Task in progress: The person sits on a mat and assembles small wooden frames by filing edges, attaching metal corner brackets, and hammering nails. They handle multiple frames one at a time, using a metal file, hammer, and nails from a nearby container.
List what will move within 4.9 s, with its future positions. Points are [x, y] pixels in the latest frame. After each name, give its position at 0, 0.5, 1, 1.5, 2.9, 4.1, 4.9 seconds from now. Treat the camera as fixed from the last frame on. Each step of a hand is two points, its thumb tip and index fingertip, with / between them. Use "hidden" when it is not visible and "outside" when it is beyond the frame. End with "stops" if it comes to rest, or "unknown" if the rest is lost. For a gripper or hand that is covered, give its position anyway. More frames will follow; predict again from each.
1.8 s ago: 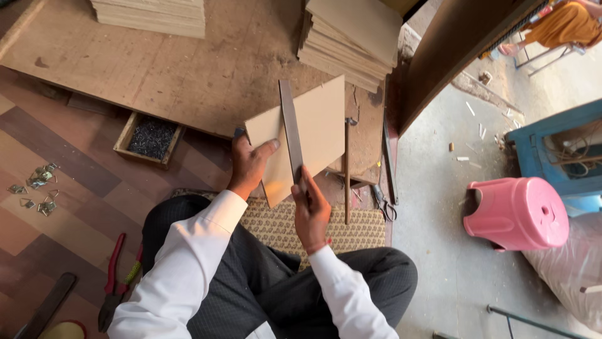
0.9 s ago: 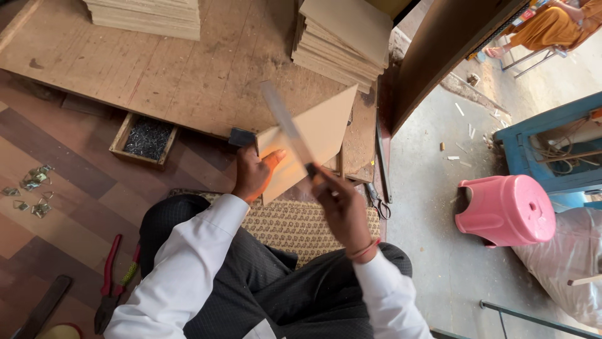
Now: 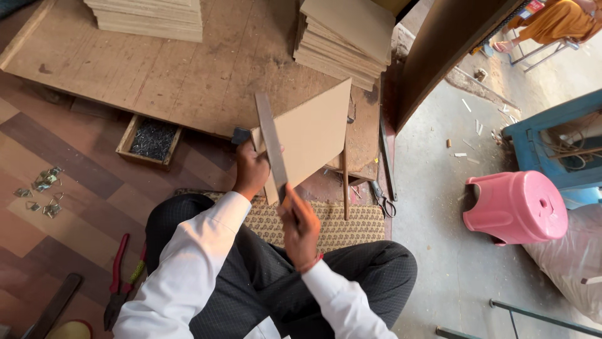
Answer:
tan rectangular fibreboard panel: [303, 137] [295, 136] [299, 155] [261, 100] [306, 107] [329, 111] [279, 98]
flat metal file: [272, 146] [365, 104] [362, 143] [308, 128] [367, 94] [354, 108] [421, 151]
left hand: [280, 145]/[278, 142] [261, 128]/[263, 123] [278, 149]/[282, 152] [243, 117]/[241, 108] [277, 145]/[276, 141] [290, 160]/[289, 147] [247, 128]/[248, 118]
right hand: [283, 209]/[289, 185] [357, 134]/[364, 122] [352, 188]/[365, 174] [295, 189]/[307, 171] [363, 120]/[364, 104] [355, 114]/[352, 109] [411, 195]/[421, 179]

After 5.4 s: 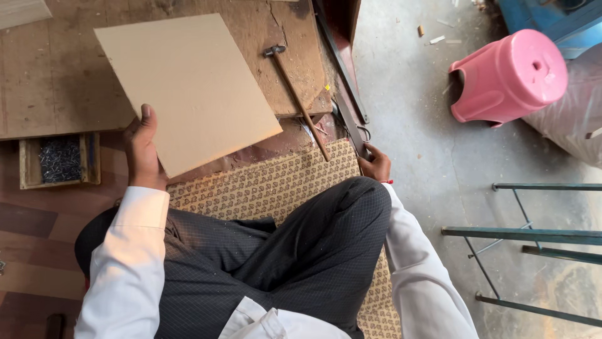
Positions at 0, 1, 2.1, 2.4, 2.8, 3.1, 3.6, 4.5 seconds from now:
tan rectangular fibreboard panel: [188, 89] [226, 89] [264, 70] [246, 77] [193, 73] [194, 70] [191, 71] [182, 75]
left hand: [146, 108]/[159, 99] [186, 117]/[196, 109] [221, 136]/[211, 149] [242, 139]/[235, 124] [193, 120]/[158, 102] [188, 129]/[164, 108] [185, 124]/[166, 104] [22, 227]/[7, 226]
right hand: [357, 155]/[366, 141] [290, 122]/[282, 113] [318, 105]/[310, 103] [301, 108]/[295, 102] [247, 103]/[250, 93] [257, 128]/[258, 106] [255, 118]/[254, 105] [281, 114]/[284, 104]

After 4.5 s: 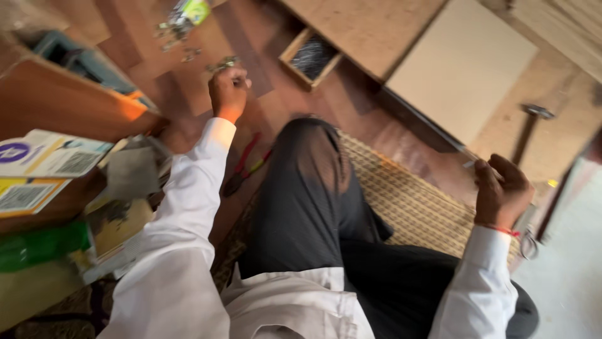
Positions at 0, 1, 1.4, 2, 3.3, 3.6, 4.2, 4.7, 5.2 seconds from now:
small metal hanger bracket: hidden hidden hidden [214, 84] [416, 123] [420, 118] stops
small metal hanger bracket: hidden hidden [234, 88] [239, 113] stops
left hand: [249, 78]/[245, 71] [223, 96]/[222, 94] [236, 87]/[235, 86] [219, 95]/[225, 89] [409, 113]/[407, 118] [313, 51]/[312, 53] [300, 74]/[306, 73] [301, 72]/[305, 74] [309, 66]/[313, 63]
right hand: [480, 164]/[491, 158] [391, 178]/[396, 178] [390, 176]/[396, 176] [390, 176]/[396, 176] [418, 128]/[412, 128] [423, 122]/[417, 124] stops

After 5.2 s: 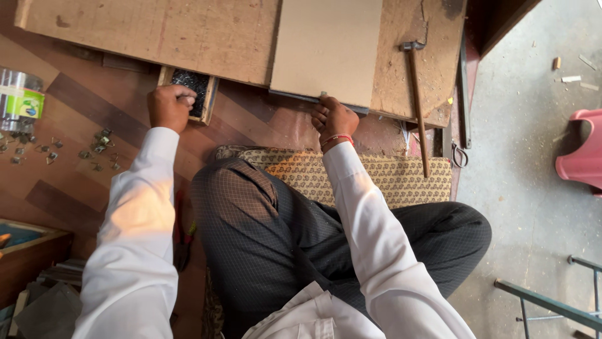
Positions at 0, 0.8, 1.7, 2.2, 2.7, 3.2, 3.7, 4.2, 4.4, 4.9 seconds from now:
tiny steel nail: [193, 96] [265, 67] [322, 90] [321, 92] [322, 93] [321, 93] [319, 92] [321, 86] [322, 92] [319, 94]
left hand: [193, 96]/[194, 91] [258, 59]/[261, 61] [320, 88]/[322, 86] [315, 89]/[318, 88] [314, 92]/[320, 91] [317, 93]/[318, 95] [318, 94]/[319, 93] [318, 83]/[321, 80] [321, 91]/[321, 92] [318, 92]/[318, 93]

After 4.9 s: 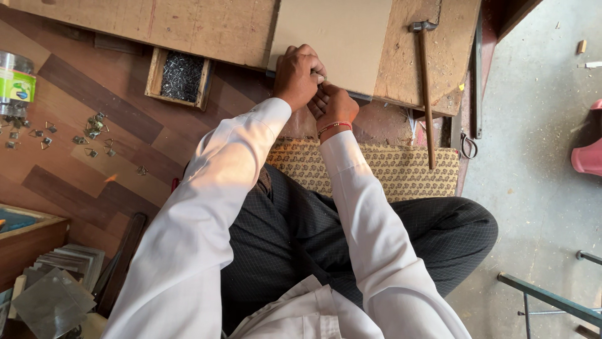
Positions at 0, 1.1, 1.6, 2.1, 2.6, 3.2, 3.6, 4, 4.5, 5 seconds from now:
small wooden-handled hammer: [427, 94] [354, 130] [348, 128] [362, 120] [366, 124] [367, 132] stops
tiny steel nail: hidden hidden hidden hidden hidden hidden hidden hidden [189, 72] [316, 64]
left hand: [320, 77]/[321, 78] [323, 76]/[324, 78] [320, 73]/[322, 77] [320, 73]/[322, 77] [321, 71]/[323, 73] [185, 85]/[187, 79] [182, 78]/[184, 80] [184, 84]/[187, 82] [187, 67]/[185, 63] [315, 61]/[319, 63]
right hand: [329, 83]/[324, 84] [359, 165]/[367, 147] [359, 168]/[362, 148] [365, 163]/[375, 143] [367, 160]/[377, 141] [364, 157]/[360, 145] [363, 156]/[359, 144] [362, 156]/[357, 145] [358, 155]/[353, 145] [359, 154]/[352, 146]

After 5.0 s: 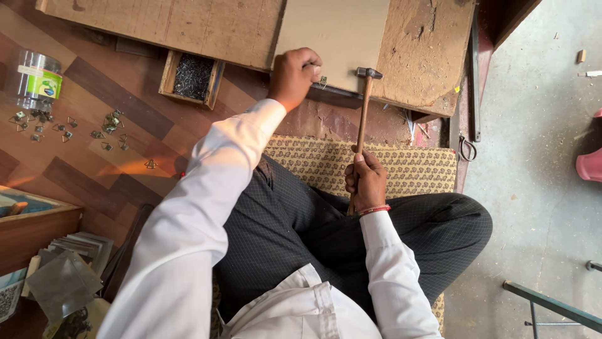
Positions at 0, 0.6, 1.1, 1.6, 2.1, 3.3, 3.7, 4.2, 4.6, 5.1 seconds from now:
small wooden-handled hammer: [362, 132] [359, 131] [362, 130] [352, 131] [350, 132] [357, 115] [370, 108] [378, 75] [376, 106] [395, 106]
tiny steel nail: [318, 68] [321, 83] [324, 81] [328, 79] hidden hidden hidden hidden hidden hidden
left hand: [317, 65]/[321, 66] [318, 76]/[320, 76] [322, 77]/[324, 79] [322, 76]/[326, 76] [320, 75]/[324, 75] [313, 71]/[324, 61] stops
right hand: [358, 154]/[352, 147] [356, 155]/[349, 146] [357, 155]/[359, 146] [356, 162]/[364, 147] [355, 161]/[361, 150] [362, 154]/[370, 136] [384, 137]/[384, 117] [398, 102]/[392, 80] [400, 125]/[392, 107] [404, 145]/[407, 125]

